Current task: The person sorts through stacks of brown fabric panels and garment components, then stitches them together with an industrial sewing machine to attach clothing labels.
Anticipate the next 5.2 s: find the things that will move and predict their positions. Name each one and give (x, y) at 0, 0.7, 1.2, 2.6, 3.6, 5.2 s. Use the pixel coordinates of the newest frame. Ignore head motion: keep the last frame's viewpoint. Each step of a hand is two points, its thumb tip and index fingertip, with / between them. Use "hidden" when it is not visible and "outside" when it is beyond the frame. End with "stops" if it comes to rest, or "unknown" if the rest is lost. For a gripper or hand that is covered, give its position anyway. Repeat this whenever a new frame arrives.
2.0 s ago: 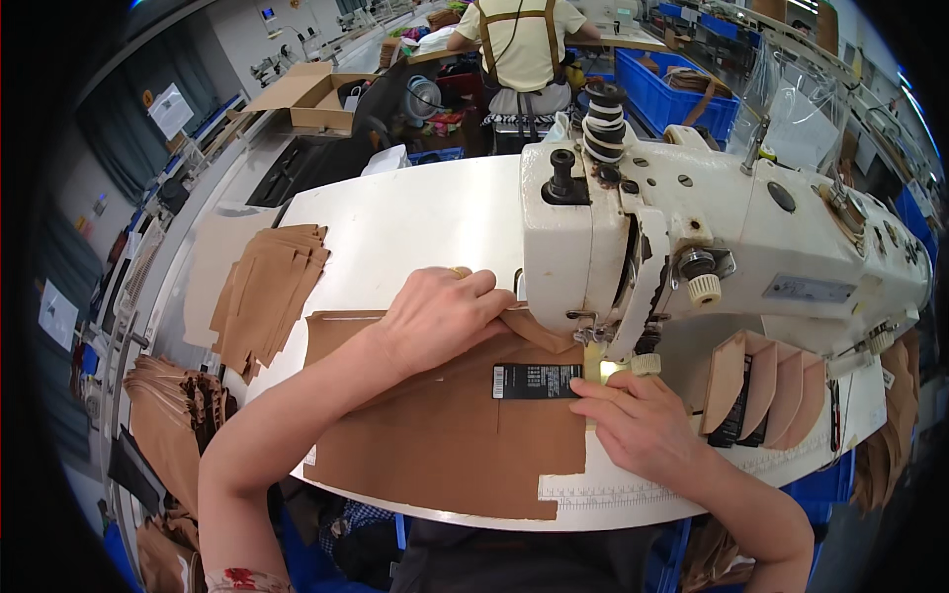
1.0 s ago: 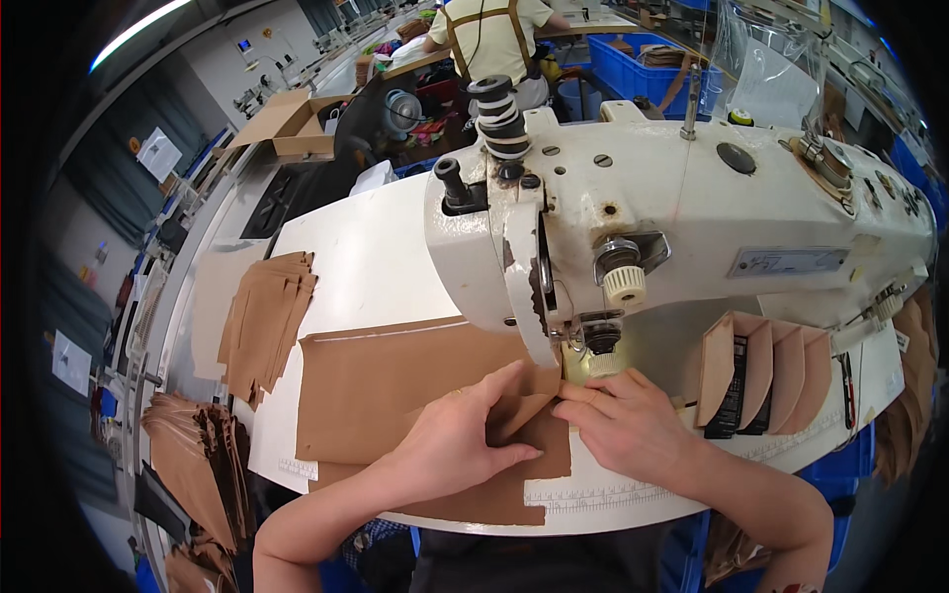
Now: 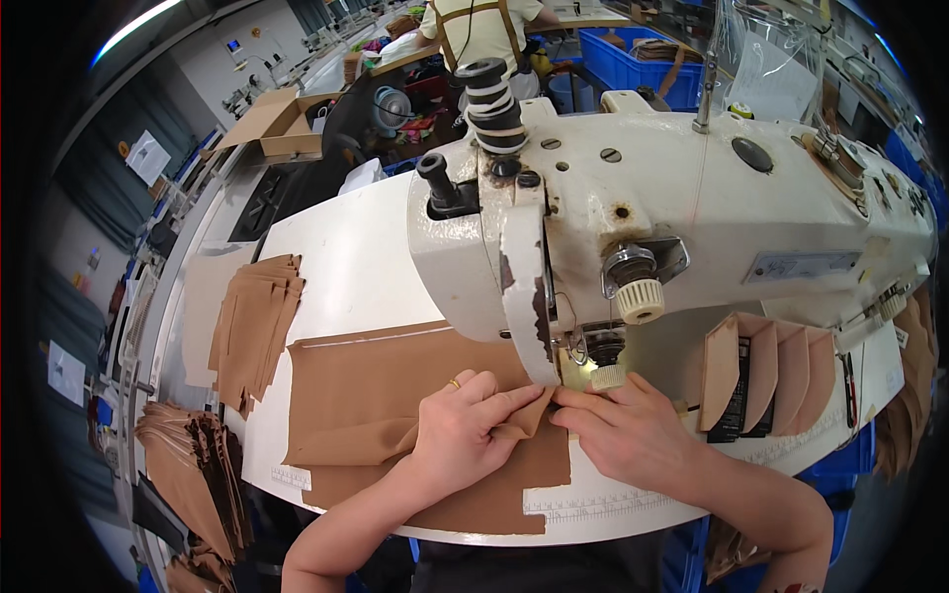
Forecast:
brown fabric bag lining: (412, 415) (415, 416) (417, 417) (420, 421) (417, 407) (416, 381)
left hand: (517, 423)/(533, 387) (506, 437)/(549, 399) (507, 438)/(540, 394) (506, 441)/(550, 399) (534, 434)/(551, 400) (529, 434)/(543, 416)
right hand: (584, 433)/(565, 416) (600, 430)/(582, 414) (597, 430)/(572, 410) (595, 432)/(569, 408) (606, 403)/(574, 381) (598, 434)/(569, 421)

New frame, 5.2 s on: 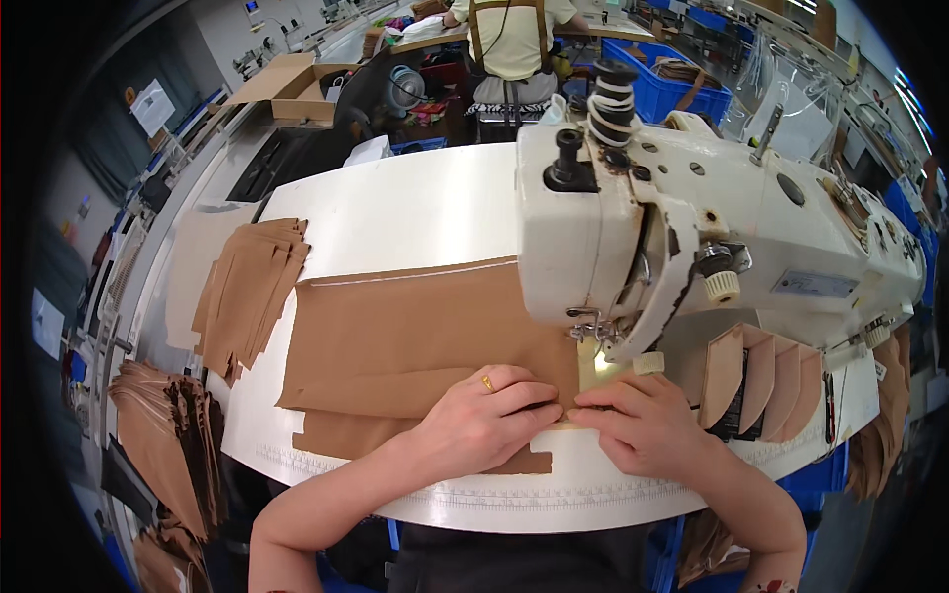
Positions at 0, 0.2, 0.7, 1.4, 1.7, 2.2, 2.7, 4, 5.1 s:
brown fabric bag lining: (427, 360) (421, 351) (422, 318) (434, 436) (430, 450) (423, 435) (458, 438) (452, 434) (457, 423)
left hand: (536, 422)/(554, 404) (538, 414)/(558, 396) (539, 371)/(555, 356) (478, 364)/(481, 341) (501, 475)/(501, 395) (523, 409)/(532, 364) (556, 400)/(569, 363) (544, 394)/(556, 353) (561, 405)/(567, 378)
right hand: (603, 426)/(579, 412) (606, 424)/(581, 410) (615, 389)/(586, 365) (476, 551)/(460, 540) (517, 500)/(473, 513) (557, 394)/(544, 387) (575, 398)/(565, 381) (565, 405)/(558, 381) (588, 397)/(581, 369)

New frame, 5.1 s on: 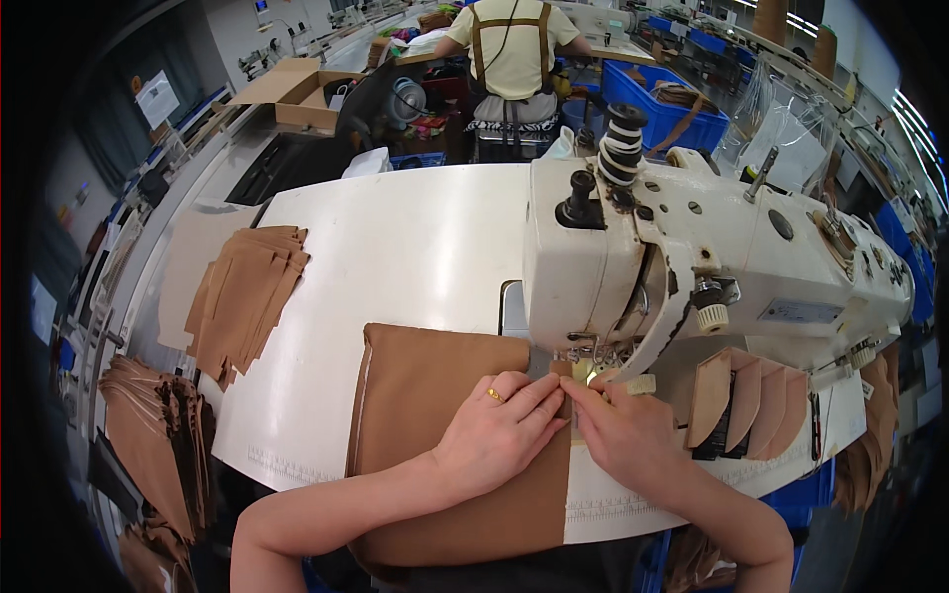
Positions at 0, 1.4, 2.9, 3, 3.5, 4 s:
brown fabric bag lining: (452, 437) (463, 464) (460, 396) (461, 388) (459, 359) (459, 333)
left hand: (554, 422)/(561, 396) (486, 588)/(516, 577) (519, 547)/(553, 522) (519, 539)/(554, 514) (520, 497)/(548, 473) (531, 464)/(553, 436)
right hand: (580, 415)/(575, 389) (547, 549)/(523, 573) (598, 430)/(571, 411) (598, 432)/(571, 412) (599, 440)/(569, 416) (600, 441)/(570, 419)

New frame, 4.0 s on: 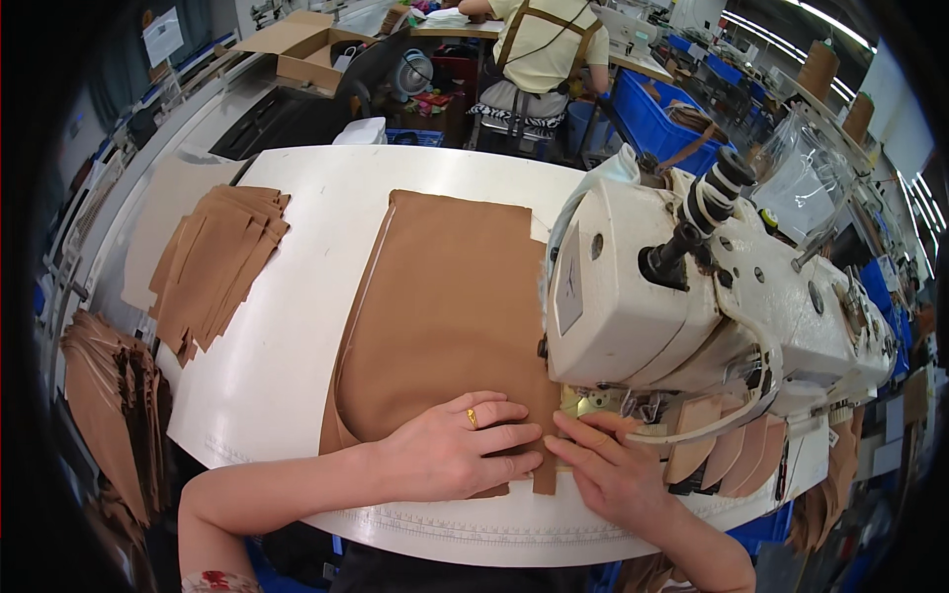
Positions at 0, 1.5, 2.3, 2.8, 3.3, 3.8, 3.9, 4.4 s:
brown fabric bag lining: (445, 335) (372, 408) (392, 438) (391, 436) (394, 438) (394, 436) (391, 437) (395, 424)
left hand: (508, 482)/(536, 457) (482, 398)/(494, 365) (525, 417)/(530, 397) (522, 414)/(533, 387) (518, 419)/(529, 386) (527, 412)/(529, 388) (524, 410)/(524, 390) (529, 403)/(542, 394)
right hand: (579, 463)/(553, 440) (491, 552)/(489, 511) (543, 433)/(530, 435) (545, 438)/(539, 406) (546, 434)/(542, 401) (549, 437)/(546, 404) (553, 443)/(556, 408) (524, 476)/(543, 440)

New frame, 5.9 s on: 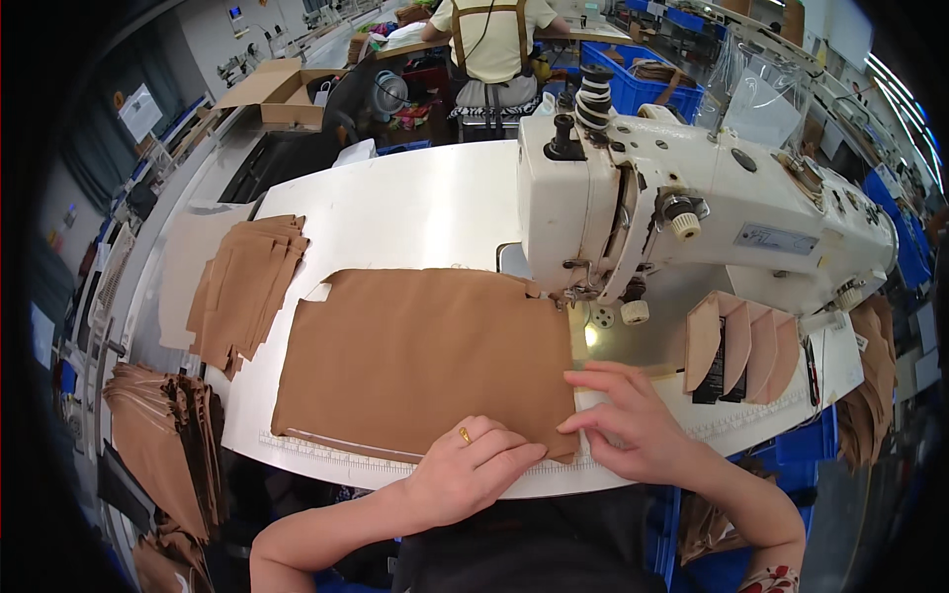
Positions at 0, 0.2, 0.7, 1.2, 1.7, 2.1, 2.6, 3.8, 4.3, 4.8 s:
brown fabric bag lining: (427, 363) (425, 370) (431, 371) (427, 367) (425, 335) (423, 309) (421, 288) (421, 281) (411, 270) (400, 275)
left hand: (525, 470)/(539, 446) (531, 474)/(545, 440) (542, 465)/(564, 441) (538, 468)/(559, 450) (538, 433)/(556, 416) (535, 396)/(554, 379) (533, 370)/(554, 351) (521, 361)/(549, 342) (517, 335)/(543, 316) (541, 333)/(559, 318)
right hand: (592, 431)/(569, 427) (573, 453)/(561, 442) (579, 460)/(569, 454) (599, 376)/(576, 359) (604, 386)/(576, 369) (604, 393)/(570, 373) (597, 368)/(572, 339) (600, 369)/(569, 344) (596, 366)/(570, 339) (605, 356)/(580, 337)

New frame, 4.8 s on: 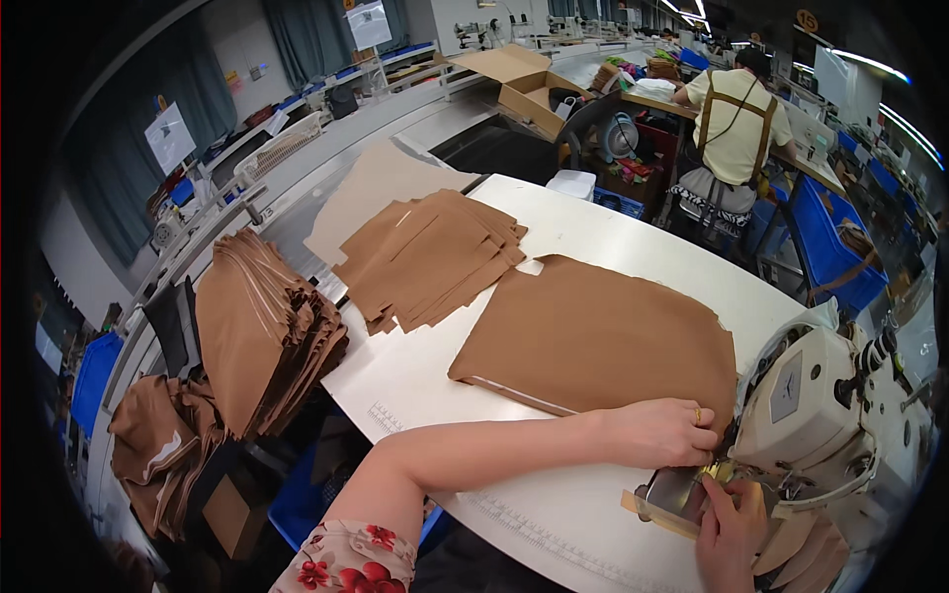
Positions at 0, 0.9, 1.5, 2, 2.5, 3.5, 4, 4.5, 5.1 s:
brown fabric bag lining: (596, 341) (561, 398) (578, 475) (537, 487) (543, 497) (595, 454) (605, 445) (608, 448) (618, 431)
left hand: (683, 463)/(703, 457) (626, 442)/(642, 427) (596, 468)/(608, 446) (547, 431)/(555, 418) (556, 451)/(568, 435) (692, 449)/(695, 442) (690, 438)/(706, 430) outside/(682, 574) (617, 526)/(665, 515)
right hand: (716, 509)/(711, 484) (695, 522)/(695, 506) (646, 485)/(644, 458) (612, 525)/(621, 511) (613, 525)/(603, 507) (671, 516)/(636, 524) (674, 510)/(639, 516) (660, 515)/(639, 527) (683, 545)/(684, 518)

